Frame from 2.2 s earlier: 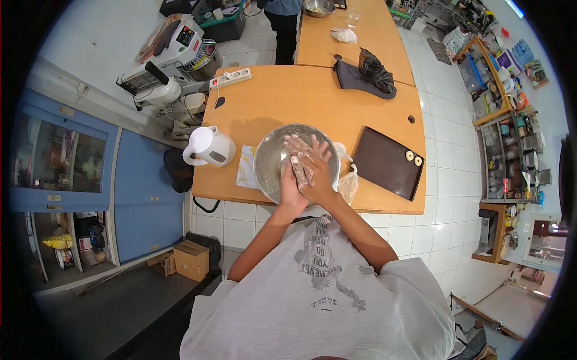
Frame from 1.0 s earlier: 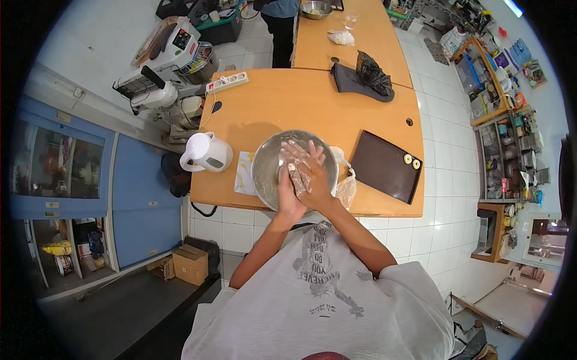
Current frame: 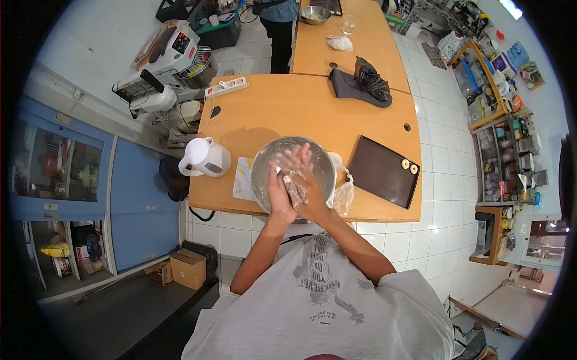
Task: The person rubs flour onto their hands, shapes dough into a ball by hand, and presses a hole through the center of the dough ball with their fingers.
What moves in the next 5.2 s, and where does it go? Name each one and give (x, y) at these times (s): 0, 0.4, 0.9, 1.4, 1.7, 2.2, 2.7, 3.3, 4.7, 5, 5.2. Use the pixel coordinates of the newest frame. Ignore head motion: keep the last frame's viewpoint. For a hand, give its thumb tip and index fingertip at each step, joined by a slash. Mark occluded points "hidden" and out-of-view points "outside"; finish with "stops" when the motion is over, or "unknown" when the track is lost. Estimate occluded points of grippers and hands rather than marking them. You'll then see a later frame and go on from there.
small pale dough ball: hidden hidden hidden hidden (297, 184) (317, 183) (322, 182) (328, 195) (311, 193) (324, 198) (324, 198)
left hand: (272, 161)/(298, 147) (276, 168)/(300, 155) (274, 156)/(299, 142) (276, 157)/(304, 139) (278, 153)/(309, 139) (284, 153)/(319, 135) (292, 156)/(327, 137) (298, 169)/(333, 148) (269, 166)/(305, 146) (287, 171)/(321, 150) (285, 174)/(321, 149)
right hand: (288, 184)/(282, 167) (290, 179)/(282, 162) (284, 187)/(278, 167) (283, 186)/(276, 166) (338, 158)/(331, 137) (321, 198)/(318, 177) (340, 193)/(341, 168) (333, 189)/(345, 153) (314, 199)/(313, 183) (326, 205)/(325, 189) (333, 203)/(334, 186)

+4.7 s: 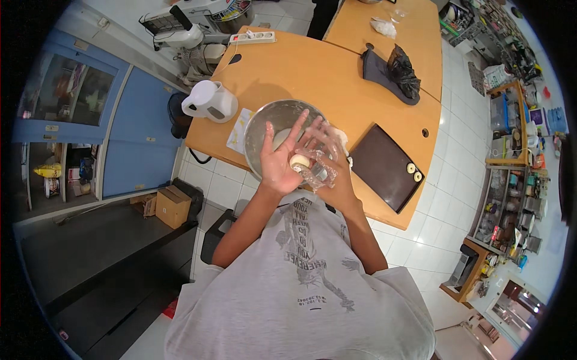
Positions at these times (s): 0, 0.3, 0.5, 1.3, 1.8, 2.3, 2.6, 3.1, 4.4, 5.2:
small pale dough ball: (299, 163) (311, 172) (310, 172) (290, 165) (271, 147) (261, 142) (262, 142) (263, 142) (263, 138) (249, 141)
left hand: (265, 123)/(309, 113) (281, 133)/(325, 122) (277, 135)/(324, 121) (262, 121)/(311, 113) (245, 107)/(291, 98) (243, 100)/(286, 96) unknown
right hand: (301, 170)/(304, 153) (310, 181)/(315, 164) (318, 181)/(324, 163) unknown

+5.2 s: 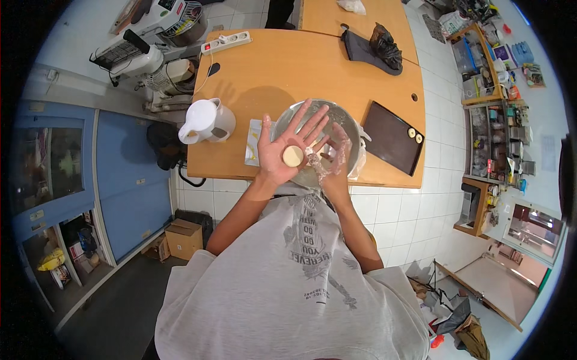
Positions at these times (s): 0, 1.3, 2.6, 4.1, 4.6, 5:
small pale dough ball: (293, 156) (300, 156) (302, 154) (314, 148) stops
right hand: (305, 156)/(332, 131) (300, 161)/(332, 127) (298, 158)/(329, 123) (315, 150)/(320, 135) stops

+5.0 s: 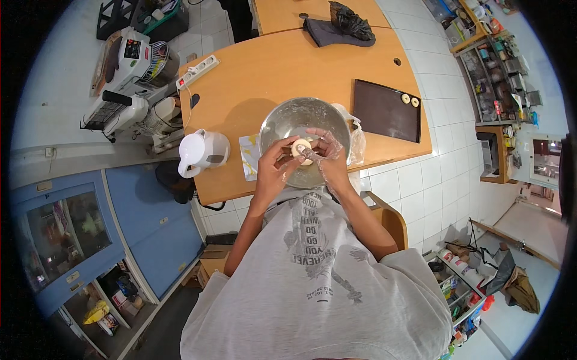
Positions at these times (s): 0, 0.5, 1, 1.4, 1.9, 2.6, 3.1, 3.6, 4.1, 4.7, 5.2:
left hand: (301, 158)/(298, 139) (297, 153)/(293, 136) (300, 156)/(296, 139) (298, 154)/(297, 137) (300, 155)/(298, 136) (301, 156)/(300, 136) (307, 152)/(308, 138) stops
right hand: (301, 150)/(307, 132) (302, 150)/(309, 131) (305, 150)/(312, 129) (305, 152)/(310, 131) (306, 151)/(310, 132) (304, 151)/(306, 133) (313, 149)/(314, 134) (314, 144)/(312, 136) (313, 140)/(311, 135) (313, 146)/(310, 138) (312, 147)/(308, 137)

